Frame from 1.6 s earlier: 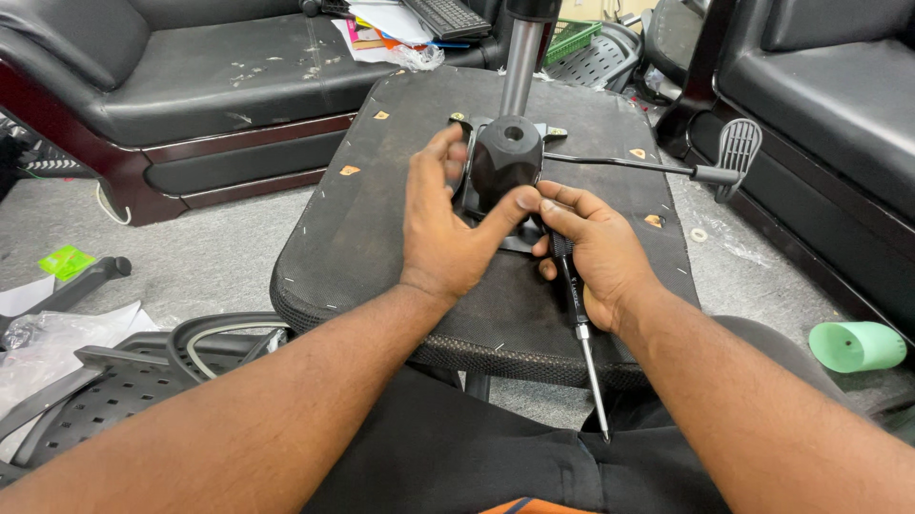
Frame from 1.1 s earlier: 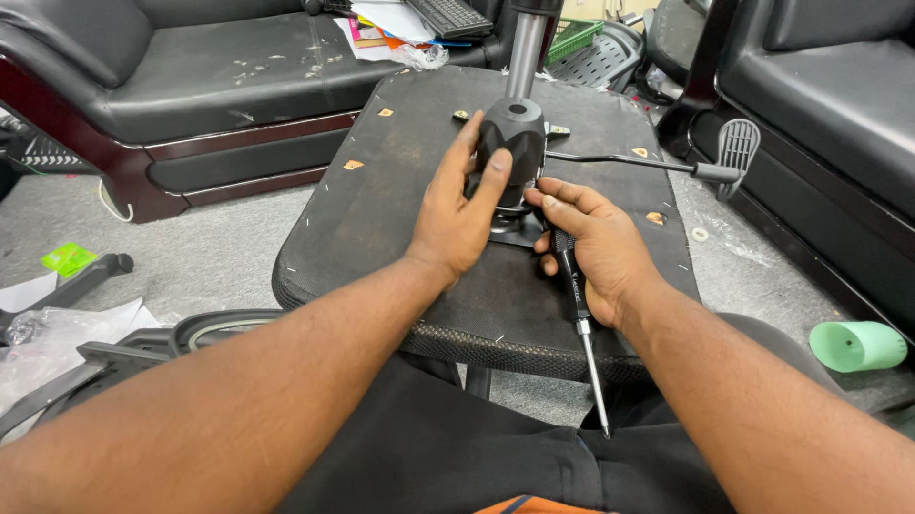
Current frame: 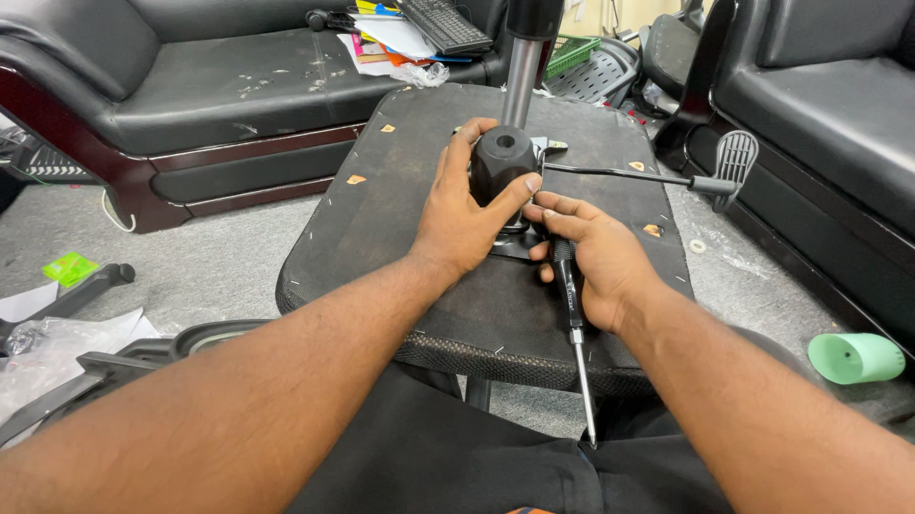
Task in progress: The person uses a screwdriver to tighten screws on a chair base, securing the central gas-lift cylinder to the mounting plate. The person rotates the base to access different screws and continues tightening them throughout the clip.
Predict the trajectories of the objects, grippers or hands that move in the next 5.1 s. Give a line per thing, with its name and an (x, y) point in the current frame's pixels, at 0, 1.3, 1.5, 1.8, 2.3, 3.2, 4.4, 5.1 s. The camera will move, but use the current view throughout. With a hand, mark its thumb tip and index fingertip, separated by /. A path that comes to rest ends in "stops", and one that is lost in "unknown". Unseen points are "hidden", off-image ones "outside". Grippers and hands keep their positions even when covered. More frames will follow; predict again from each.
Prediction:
black-handled screwdriver: (573, 317) (631, 154) (655, 14) (601, 1) (569, 53) (590, 56) (556, 58) (549, 57)
black plastic tension knob: (505, 163) (508, 142) (508, 139) (510, 138) hidden hidden hidden hidden
left hand: (530, 184)/(492, 124) (536, 157)/(481, 97) (552, 134)/(529, 118) (557, 125)/(531, 125) (571, 109)/(534, 160) (562, 111)/(551, 136) (548, 129)/(522, 169) (540, 141)/(527, 179)
right hand: (547, 213)/(531, 198) (644, 85)/(658, 32) outside outside outside outside outside outside

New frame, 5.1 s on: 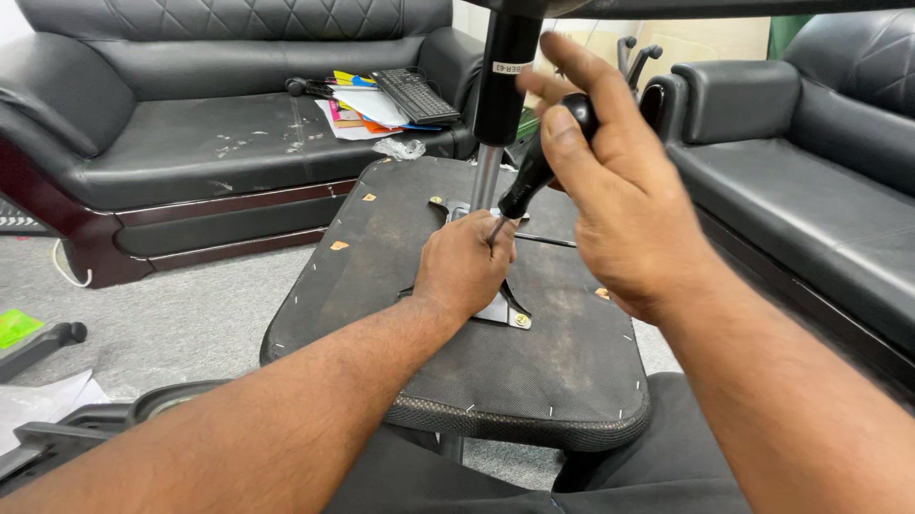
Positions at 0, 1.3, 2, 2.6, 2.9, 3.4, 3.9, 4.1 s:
black-handled screwdriver: (528, 180) (560, 190) (565, 194) (542, 182) (536, 184) (552, 181) (534, 190) (545, 188)
right hand: (525, 97)/(534, 44) (554, 147)/(591, 79) (558, 140)/(581, 102) (529, 160)/(539, 116) (525, 158)/(545, 104) (545, 135)/(591, 71) (563, 145)/(556, 94) (541, 162)/(542, 108)

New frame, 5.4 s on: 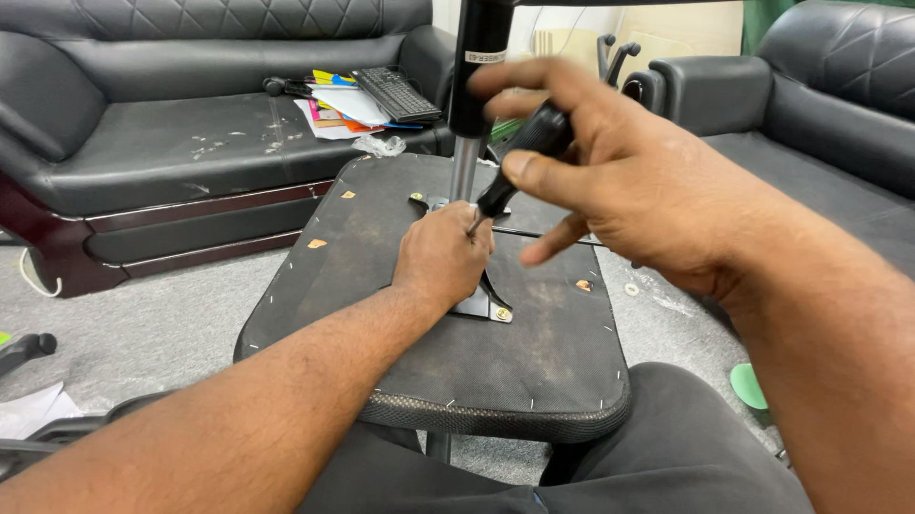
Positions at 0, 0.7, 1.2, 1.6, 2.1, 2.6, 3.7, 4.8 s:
black-handled screwdriver: (508, 178) (524, 173) (500, 187) (500, 184) (525, 173) (496, 184) (498, 171) (504, 162)
right hand: (492, 148)/(485, 98) (511, 136)/(520, 85) (499, 158)/(497, 124) (488, 150)/(512, 115) (520, 131)/(522, 73) (471, 147)/(444, 96) (488, 134)/(472, 72) (525, 159)/(487, 59)

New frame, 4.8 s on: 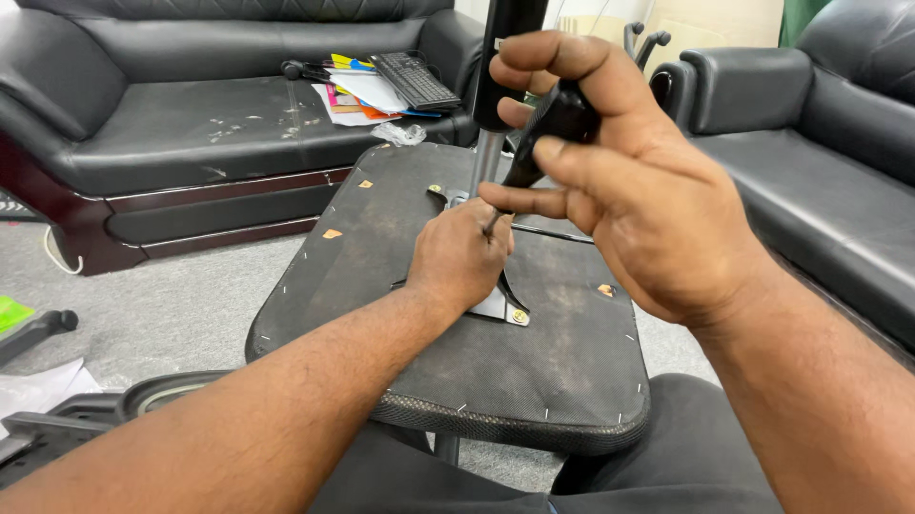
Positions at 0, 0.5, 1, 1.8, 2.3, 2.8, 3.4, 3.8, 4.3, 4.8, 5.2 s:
black-handled screwdriver: (529, 164) (528, 150) (513, 160) (529, 170) (533, 162) (533, 160) (520, 168) (520, 158) (517, 153) (505, 162) (508, 159)
right hand: (551, 161)/(516, 54) (574, 91)/(547, 21) (524, 104)/(518, 40) (567, 99)/(595, 17) (558, 72)/(558, 42) (544, 63)/(553, 32) (547, 112)/(560, 40) (552, 94)/(555, 26) (561, 83)/(547, 19) (538, 95)/(527, 46) (559, 89)/(535, 36)

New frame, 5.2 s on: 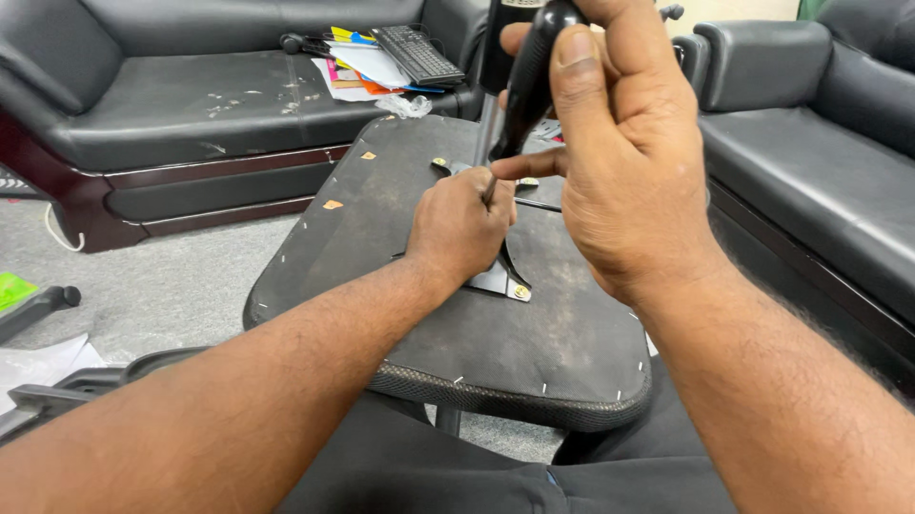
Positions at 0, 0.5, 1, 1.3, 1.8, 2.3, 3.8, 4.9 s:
black-handled screwdriver: (518, 121) (510, 142) (491, 146) (516, 151) (512, 142) (517, 134) (513, 125) (513, 136)
right hand: (575, 40)/outside (521, 65)/(541, 30) (507, 108)/(484, 38) (528, 79)/(524, 11) (540, 85)/(538, 34) (529, 66)/(539, 63) (540, 69)/(533, 14) (541, 74)/(557, 39)

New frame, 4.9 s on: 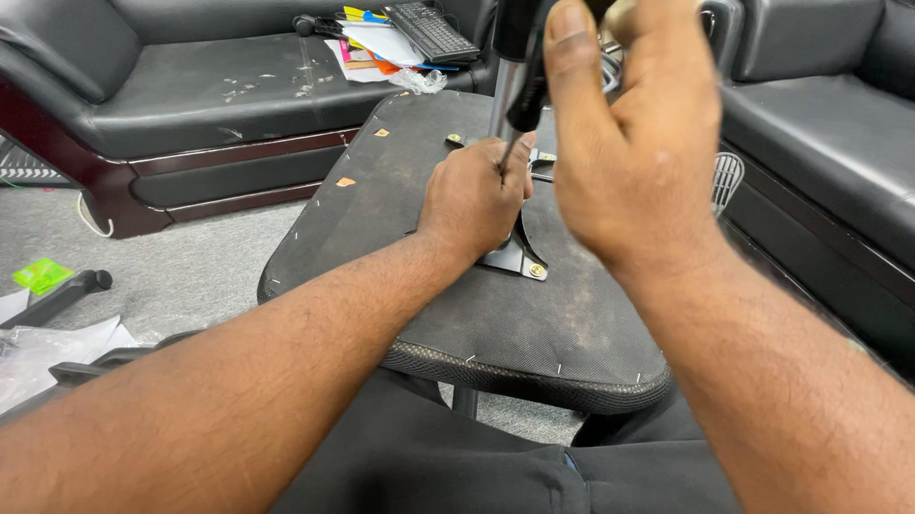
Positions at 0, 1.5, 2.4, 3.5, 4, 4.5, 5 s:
black-handled screwdriver: (530, 94) (549, 101) (553, 94) (541, 94) (552, 101) (525, 102) (548, 95)
right hand: (561, 22)/outside (534, 28)/(586, 7) (560, 10)/outside (547, 53)/(583, 17) (568, 24)/(591, 4) (558, 41)/(572, 19) (539, 38)/(580, 4)

